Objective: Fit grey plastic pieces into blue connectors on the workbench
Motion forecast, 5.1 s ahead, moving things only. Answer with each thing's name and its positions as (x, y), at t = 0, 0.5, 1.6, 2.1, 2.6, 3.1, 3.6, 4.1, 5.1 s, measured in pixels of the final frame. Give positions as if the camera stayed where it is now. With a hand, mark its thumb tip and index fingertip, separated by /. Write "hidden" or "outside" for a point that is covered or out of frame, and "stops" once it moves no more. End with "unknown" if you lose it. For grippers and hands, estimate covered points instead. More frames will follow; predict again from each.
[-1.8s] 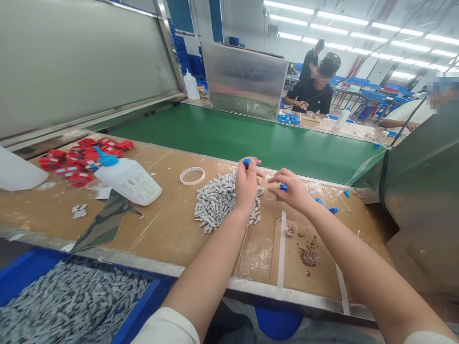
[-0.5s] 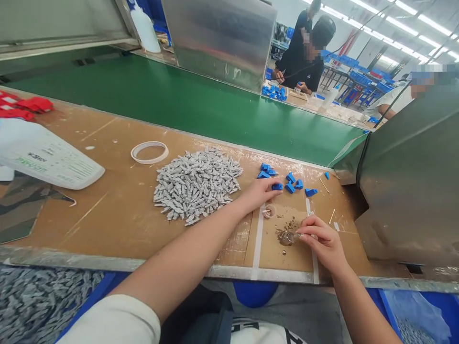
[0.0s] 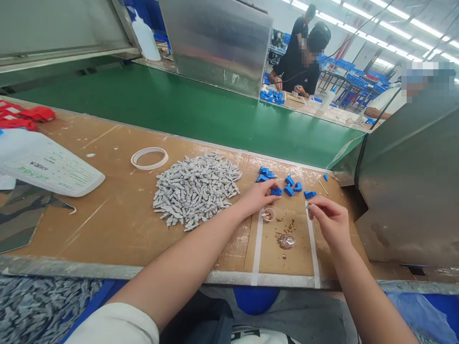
blue plastic connector: (276, 192) (276, 192) (270, 198) (266, 198) (270, 192) (267, 195) (267, 194) (268, 194) (266, 172)
blue plastic connector: (289, 191) (289, 191) (289, 191) (289, 191) (289, 191) (289, 191) (289, 191) (289, 191) (246, 161)
small grey plastic piece: (307, 204) (292, 186) (280, 197) (278, 197) (283, 192) (285, 196) (282, 195) (279, 195) hidden
left hand: (281, 198)/(280, 192) (280, 198)/(281, 194) (276, 199)/(271, 195) (271, 199)/(263, 201) (276, 196)/(275, 193) (278, 200)/(276, 199) (278, 201)/(276, 197) (278, 199)/(277, 197) (249, 149)/(252, 151)
right hand: (309, 206)/(306, 205) (294, 188)/(293, 188) (282, 197)/(280, 199) (284, 198)/(278, 200) (285, 192)/(282, 191) (290, 198)/(283, 199) (285, 196)/(281, 200) (282, 196)/(277, 201) (256, 196)/(250, 194)

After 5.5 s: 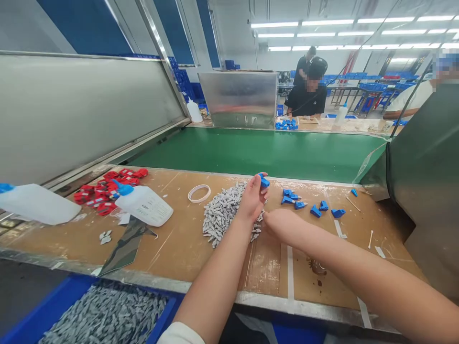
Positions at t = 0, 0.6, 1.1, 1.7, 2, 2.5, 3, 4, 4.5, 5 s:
blue plastic connector: (263, 181) (300, 202) (298, 207) (297, 206) (300, 210) (301, 212) (303, 211) (297, 200) hidden hidden
blue plastic connector: (316, 211) (316, 211) (316, 211) (316, 211) (316, 211) (316, 211) (316, 211) (315, 204) (249, 175) (273, 182)
small grey plastic piece: hidden (330, 250) (323, 258) (320, 207) (312, 209) (310, 210) (312, 209) hidden hidden hidden
left hand: (260, 174)/(266, 176) (301, 200)/(301, 198) (308, 212)/(306, 211) (305, 210)/(302, 207) (307, 215)/(306, 210) (306, 217)/(307, 212) (308, 215)/(308, 210) (301, 202)/(300, 197) (251, 171)/(253, 170) (278, 185)/(276, 175)
right hand: (271, 227)/(271, 228) (334, 254)/(325, 250) (331, 264)/(325, 262) (325, 211)/(323, 209) (317, 209)/(315, 210) (313, 212)/(311, 214) (314, 209)/(312, 213) (311, 206)/(313, 206) (268, 214)/(266, 213) (275, 204)/(268, 205)

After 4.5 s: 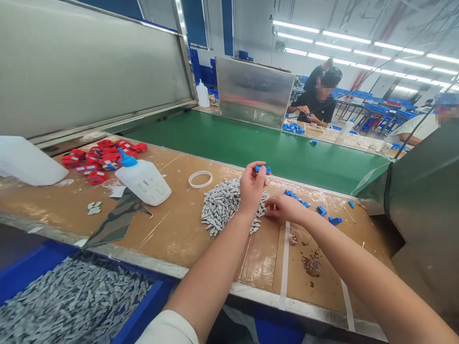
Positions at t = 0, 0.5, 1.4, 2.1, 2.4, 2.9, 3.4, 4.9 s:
blue plastic connector: (262, 170) (282, 181) (301, 209) (300, 213) (301, 213) (302, 213) (300, 211) hidden
blue plastic connector: (321, 210) (321, 210) (321, 210) (321, 210) (321, 210) (321, 210) hidden (284, 186)
small grey plastic piece: hidden hidden (322, 256) (311, 211) (309, 212) (310, 214) (308, 213) hidden
left hand: (265, 166)/(265, 165) (286, 185)/(285, 175) (304, 214)/(306, 208) (303, 218)/(305, 213) (304, 218)/(306, 213) (305, 217)/(307, 214) (302, 214)/(304, 212) (293, 188)/(292, 185)
right hand: (269, 212)/(267, 210) (278, 203)/(271, 203) (331, 259)/(326, 258) (314, 211)/(312, 211) (311, 213)/(307, 213) (313, 215)/(307, 215) (319, 210)/(314, 202) (298, 218)/(296, 218)

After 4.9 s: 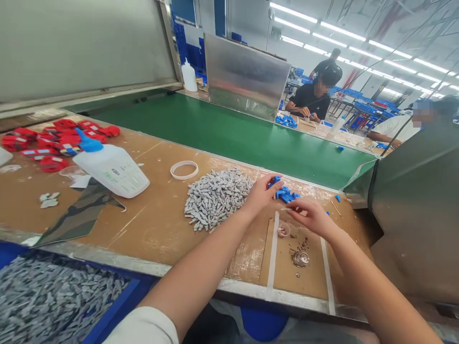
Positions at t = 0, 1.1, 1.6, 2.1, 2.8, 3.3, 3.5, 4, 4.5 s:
blue plastic connector: (274, 181) (289, 208) (289, 207) (290, 209) (282, 204) hidden hidden hidden hidden
small grey plastic piece: (284, 208) (302, 206) (297, 206) (297, 210) hidden hidden hidden hidden hidden
small clear round cap: (283, 229) (283, 229) (283, 229) (283, 229) (283, 229) (283, 227) (283, 226) (292, 219) (342, 191)
left hand: (283, 182)/(282, 179) (294, 214)/(294, 208) (293, 212)/(296, 207) (292, 213)/(294, 212) (282, 213)/(288, 205) (278, 227)/(280, 214) (277, 226)/(279, 214) (276, 227)/(278, 213) (276, 207)/(277, 205)
right hand: (287, 213)/(285, 213) (306, 205)/(303, 209) (300, 208)/(295, 209) (300, 211)/(294, 213) (285, 241)/(281, 221) (283, 234)/(279, 225) (281, 233)/(277, 224) (295, 227)/(291, 216) (339, 191)/(342, 188)

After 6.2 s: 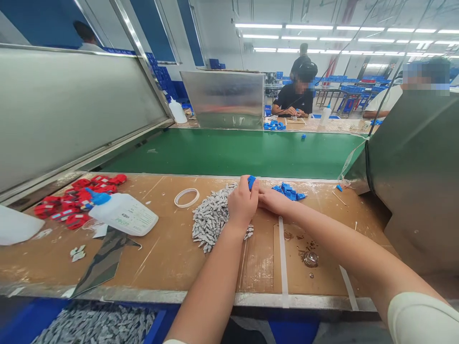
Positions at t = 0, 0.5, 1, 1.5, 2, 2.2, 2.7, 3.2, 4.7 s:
blue plastic connector: (251, 182) (288, 202) (290, 208) (290, 208) (290, 209) (291, 209) (296, 207) (301, 208) (301, 214)
small grey plastic piece: hidden (308, 231) (311, 247) (303, 206) (300, 209) (301, 210) (304, 208) (304, 213) (301, 216)
left hand: (256, 182)/(252, 181) (296, 205)/(293, 201) (298, 213)/(297, 207) (296, 214)/(296, 208) (297, 215)/(297, 210) (298, 215)/(298, 211) (299, 211)/(300, 209) (300, 213)/(298, 214) (292, 205)/(283, 222)
right hand: (256, 205)/(254, 205) (318, 233)/(307, 232) (325, 250)/(313, 250) (307, 205)/(304, 204) (304, 209)/(301, 209) (304, 209)/(301, 210) (306, 205)/(305, 215) (308, 214)/(308, 220) (304, 211)/(307, 226)

